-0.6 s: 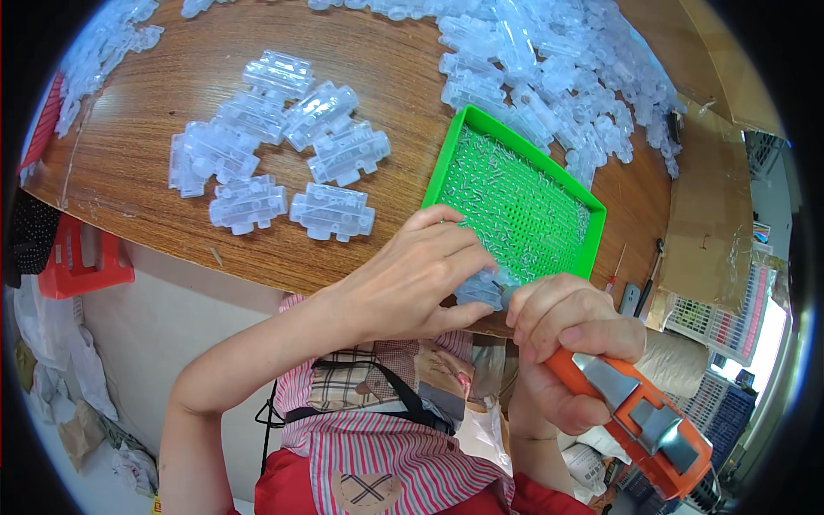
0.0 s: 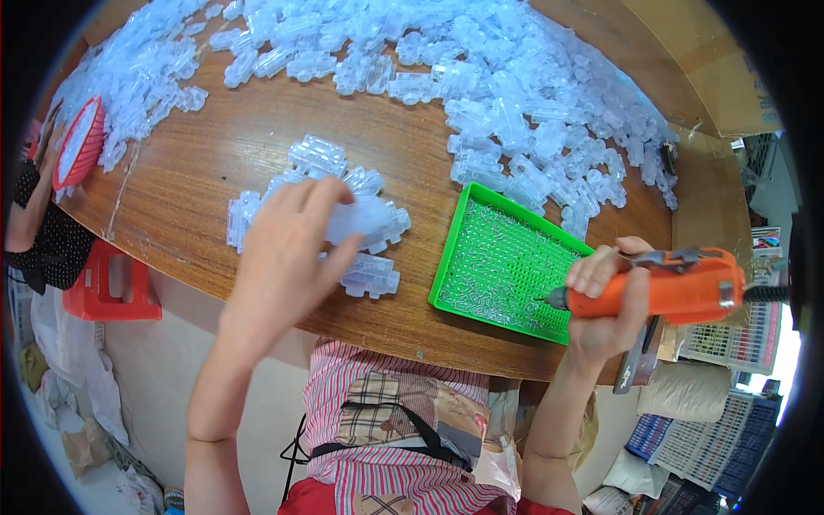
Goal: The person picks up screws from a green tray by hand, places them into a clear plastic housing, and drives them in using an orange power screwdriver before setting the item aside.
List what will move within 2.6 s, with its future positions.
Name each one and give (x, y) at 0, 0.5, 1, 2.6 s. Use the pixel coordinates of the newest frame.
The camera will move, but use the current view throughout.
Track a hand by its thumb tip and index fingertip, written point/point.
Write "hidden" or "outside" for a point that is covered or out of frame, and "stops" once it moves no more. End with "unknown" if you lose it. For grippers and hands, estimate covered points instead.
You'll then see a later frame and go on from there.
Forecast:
orange power screwdriver: (654, 287) (640, 259) (621, 253) (608, 385)
clear plastic housing: (357, 220) hidden hidden (336, 227)
clear plastic housing: (474, 147) (473, 147) (460, 218) (485, 332)
left hand: (346, 245)/(341, 202) (445, 171)/(464, 145) (435, 244)/(449, 202) (485, 355)/(498, 299)
right hand: (644, 276)/(620, 235) (632, 259)/(597, 211) (614, 255)/(570, 211) (541, 374)/(568, 338)

